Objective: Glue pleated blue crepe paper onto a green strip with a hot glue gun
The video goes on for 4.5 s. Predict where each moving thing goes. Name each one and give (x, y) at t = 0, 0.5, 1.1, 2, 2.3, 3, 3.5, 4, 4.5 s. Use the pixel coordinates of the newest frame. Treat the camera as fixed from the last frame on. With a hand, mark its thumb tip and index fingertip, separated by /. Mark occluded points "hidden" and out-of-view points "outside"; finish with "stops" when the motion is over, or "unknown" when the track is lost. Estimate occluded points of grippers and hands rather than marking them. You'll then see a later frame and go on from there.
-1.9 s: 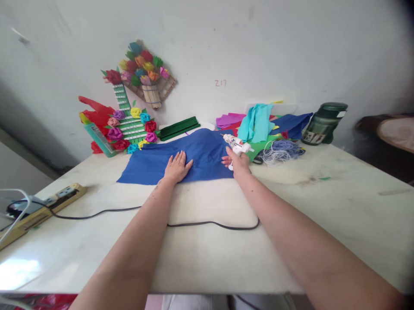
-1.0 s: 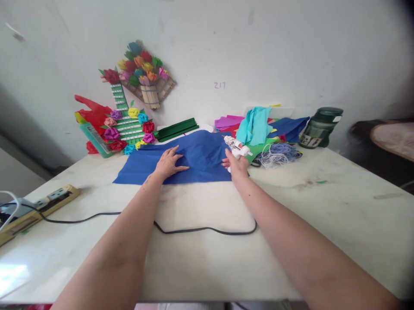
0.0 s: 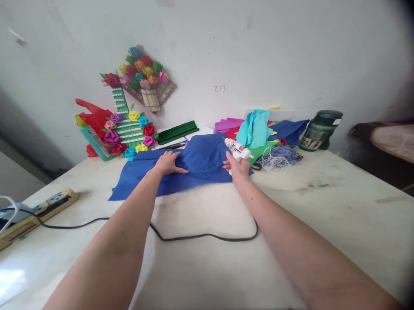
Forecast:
large blue crepe paper sheet: (188, 164) (186, 169) (186, 168) (183, 188) (196, 194) (209, 188) (213, 184) stops
left hand: (187, 172)/(180, 153) (181, 174)/(181, 161) (182, 175)/(181, 160) (193, 176)/(177, 159) (201, 177)/(185, 162) (212, 168)/(193, 158) (190, 153)/(184, 149) (170, 161)/(161, 154) (172, 174)/(173, 150)

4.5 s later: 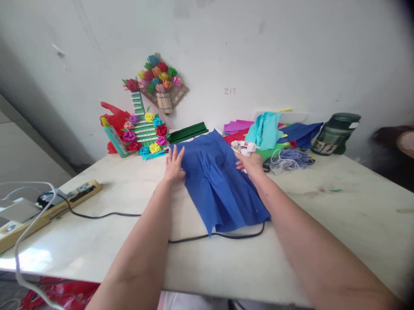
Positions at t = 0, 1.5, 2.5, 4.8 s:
large blue crepe paper sheet: (220, 183) (229, 168) (221, 167) hidden
white hot glue gun: (245, 148) (244, 125) (237, 146) (225, 156)
left hand: (182, 171)/(183, 149) (223, 171)/(226, 158) (209, 173)/(217, 164) unknown
right hand: (235, 153)/(238, 156) (235, 125)/(230, 133) (227, 147)/(228, 151) (215, 161)/(218, 161)

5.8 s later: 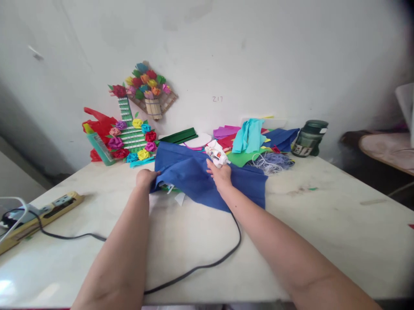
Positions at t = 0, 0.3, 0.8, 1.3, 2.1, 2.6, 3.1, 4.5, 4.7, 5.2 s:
white hot glue gun: (218, 155) (225, 152) (271, 167) (277, 171) (325, 167) (364, 171) (362, 173) (312, 188) (305, 192) (305, 192)
tangle of white string: (265, 163) (265, 163) (265, 163) (265, 163) (281, 161) (279, 161) (280, 159) (288, 162) (271, 158) (266, 154)
left hand: (161, 171)/(155, 174) (191, 165)/(185, 159) (236, 187)/(230, 169) (247, 183)/(245, 168) (281, 172)/(272, 158) (257, 149)/(259, 152) (268, 144)/(273, 152) (278, 164)/(285, 165) (258, 150)/(259, 149) (251, 162)/(237, 159)

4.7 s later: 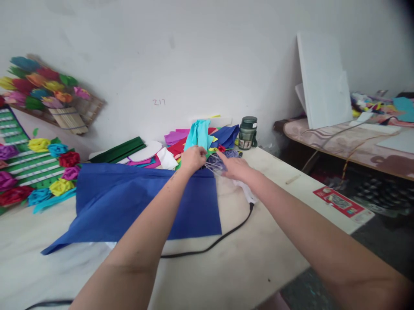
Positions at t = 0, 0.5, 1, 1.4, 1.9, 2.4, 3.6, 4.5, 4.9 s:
large blue crepe paper sheet: (141, 201) (141, 201) (141, 201) (150, 203) (152, 207) (156, 208) (156, 207) (139, 216) (147, 211)
left hand: (203, 156)/(205, 154) (202, 168)/(190, 166) (192, 159)/(193, 161) (193, 169)/(177, 146) (191, 172)/(186, 170) (180, 170)/(181, 167) (79, 207)/(69, 210) unknown
right hand: (223, 174)/(218, 152) (213, 167)/(205, 155) (210, 153)/(209, 154) (208, 142)/(206, 141) (220, 142)/(221, 140) unknown

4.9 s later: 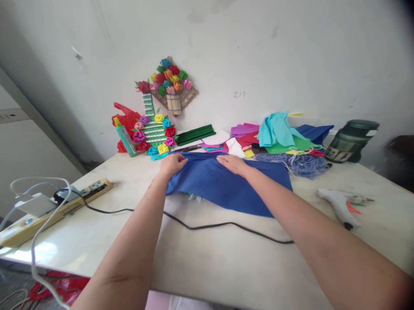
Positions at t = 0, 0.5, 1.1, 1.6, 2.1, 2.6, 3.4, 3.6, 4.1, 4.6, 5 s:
left hand: (187, 159)/(185, 162) (187, 161)/(187, 159) (193, 157)/(194, 157) (187, 157)/(187, 156) (190, 148)/(192, 148) (161, 151)/(158, 155) (167, 165)/(166, 170) (173, 166)/(170, 172) (171, 164)/(167, 165) (200, 182)/(204, 160) (145, 148)/(147, 144)
right hand: (216, 158)/(216, 158) (221, 164)/(222, 158) (223, 163)/(222, 159) (210, 156)/(211, 155) (206, 157)/(207, 154) (208, 161)/(208, 157) (215, 160)/(218, 155) (217, 164)/(219, 160) stops

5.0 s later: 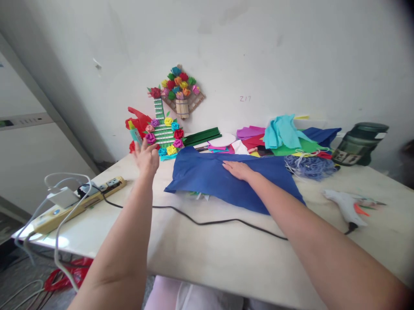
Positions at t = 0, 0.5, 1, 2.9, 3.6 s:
large blue crepe paper sheet: (232, 179) (229, 179) (231, 180) (228, 161) (228, 155)
left hand: (158, 149)/(159, 145) (189, 164)/(183, 157) (212, 198)/(219, 171) (212, 161)/(210, 164) (207, 158)/(208, 158)
right hand: (223, 165)/(223, 162) (223, 165)/(223, 162) (227, 162)/(226, 156) (229, 162)/(226, 157) (211, 187)/(211, 171)

